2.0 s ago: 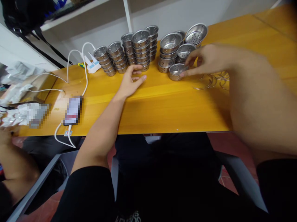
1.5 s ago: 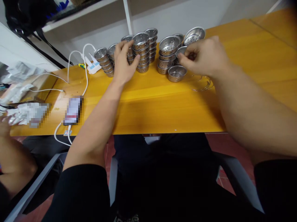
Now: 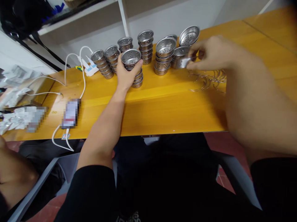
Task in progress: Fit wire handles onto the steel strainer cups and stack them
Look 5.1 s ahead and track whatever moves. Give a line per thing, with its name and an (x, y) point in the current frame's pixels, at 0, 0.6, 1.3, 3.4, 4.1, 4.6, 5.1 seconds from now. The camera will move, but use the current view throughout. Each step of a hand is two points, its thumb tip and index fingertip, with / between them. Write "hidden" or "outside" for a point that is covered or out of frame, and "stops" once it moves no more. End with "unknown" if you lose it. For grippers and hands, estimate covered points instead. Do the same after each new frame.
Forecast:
steel strainer cup: (183, 61) (175, 68) stops
stack of steel strainer cups: (135, 73) (135, 73) (129, 74) (118, 73) stops
steel strainer cup: (131, 59) (131, 60) (123, 59) (148, 72) (147, 71) (145, 70) (149, 71)
curved wire handle: hidden hidden hidden hidden hidden (202, 65) (174, 49)
left hand: (141, 62)/(131, 52) (141, 61)/(129, 52) (135, 61)/(118, 50) (155, 80)/(149, 67) (154, 79)/(146, 64) (154, 79)/(144, 62) (157, 79)/(149, 65)
right hand: (188, 68)/(190, 62) (174, 74)/(180, 72) (175, 61)/(178, 65) (193, 78)/(200, 75) (190, 76)/(198, 77) (205, 68)/(200, 62) (177, 50)/(173, 49)

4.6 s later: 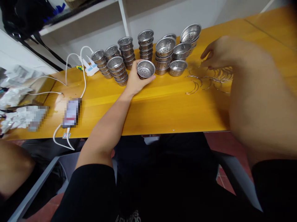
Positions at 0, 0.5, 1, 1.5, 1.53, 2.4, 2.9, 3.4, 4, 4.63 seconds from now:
steel strainer cup: (146, 70) (149, 71) (153, 73) (150, 73) (150, 73) (153, 73) (150, 72) (149, 71) (151, 71) (180, 60)
curved wire handle: (202, 64) (175, 48) (156, 67) (156, 71) (156, 71) (156, 71) (154, 70) (153, 71) hidden hidden
left hand: (154, 79)/(144, 62) (157, 79)/(150, 64) (161, 86)/(153, 64) (159, 78)/(154, 68) (159, 78)/(154, 68) (162, 82)/(155, 68) (158, 81)/(152, 64) (158, 81)/(151, 62) (159, 82)/(153, 61) (152, 73)/(146, 58)
right hand: (206, 67)/(200, 62) (178, 49)/(173, 48) (154, 69)/(156, 70) (158, 73)/(158, 72) (160, 75)/(159, 72) (154, 77)/(161, 72) (154, 70)/(158, 68) (153, 82)/(155, 74) (155, 81)/(155, 77) (184, 68)/(186, 62)

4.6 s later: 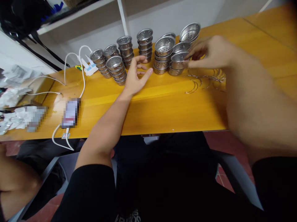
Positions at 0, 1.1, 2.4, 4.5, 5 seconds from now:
steel strainer cup: (114, 64) (117, 63) (116, 62) (121, 62) (114, 55)
left hand: (151, 72)/(145, 57) (127, 65)/(118, 61) (127, 67)/(117, 63) (131, 68)/(120, 60) (125, 57)/(110, 49)
right hand: (183, 68)/(185, 61) (189, 48)/(190, 49) (197, 63)/(201, 61) unknown

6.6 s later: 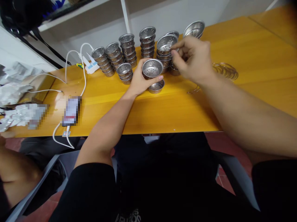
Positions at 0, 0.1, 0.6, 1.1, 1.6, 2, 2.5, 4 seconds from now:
steel strainer cup: (153, 69) (153, 69) (155, 71) (155, 71) (154, 71) (154, 70) (152, 69) (188, 39)
curved wire handle: (171, 51) (168, 54) (159, 64) (158, 64) (159, 69) (157, 69) (155, 67) hidden
left hand: (162, 78)/(153, 59) (162, 78)/(153, 58) (164, 81)/(155, 60) (165, 82)/(156, 60) (162, 81)/(156, 64) (162, 80)/(156, 64) (160, 77)/(153, 60) (160, 94)/(156, 70)
right hand: (170, 54)/(170, 53) (166, 57)/(166, 55) (155, 66)/(160, 69) (154, 68)/(158, 66) (161, 77)/(163, 69) (157, 75)/(162, 68) (156, 71)/(158, 66) (188, 49)/(189, 43)

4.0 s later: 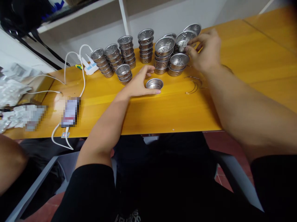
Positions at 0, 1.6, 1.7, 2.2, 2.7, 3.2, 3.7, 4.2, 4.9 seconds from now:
steel strainer cup: (155, 85) (151, 75) (151, 75) (149, 70) (148, 70) (152, 70) (152, 70) (153, 72) (153, 73)
curved wire handle: hidden (194, 76) (193, 76) (198, 64) (210, 23) (169, 52) (160, 62) (158, 67) (156, 68)
left hand: (159, 95)/(155, 71) (159, 86)/(152, 71) (158, 87)/(152, 71) (155, 83)/(150, 63) (154, 80)/(148, 59) (156, 81)/(151, 61) (155, 80)/(152, 64) (161, 85)/(154, 66) (160, 82)/(154, 67)
right hand: (185, 51)/(186, 45) (188, 75)/(200, 68) (192, 77)/(202, 71) (197, 66)/(201, 65) (211, 29)/(206, 28) (163, 56)/(167, 55) (155, 65)/(161, 65) (153, 71)/(160, 71) (152, 69)/(157, 68)

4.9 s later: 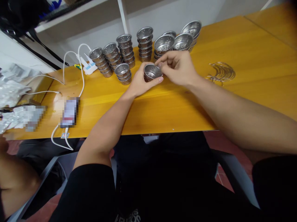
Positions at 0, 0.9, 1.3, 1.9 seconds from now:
right hand: (151, 68)/(156, 67) (153, 76)/(159, 72) (155, 70)/(157, 65) (155, 79)/(152, 76)

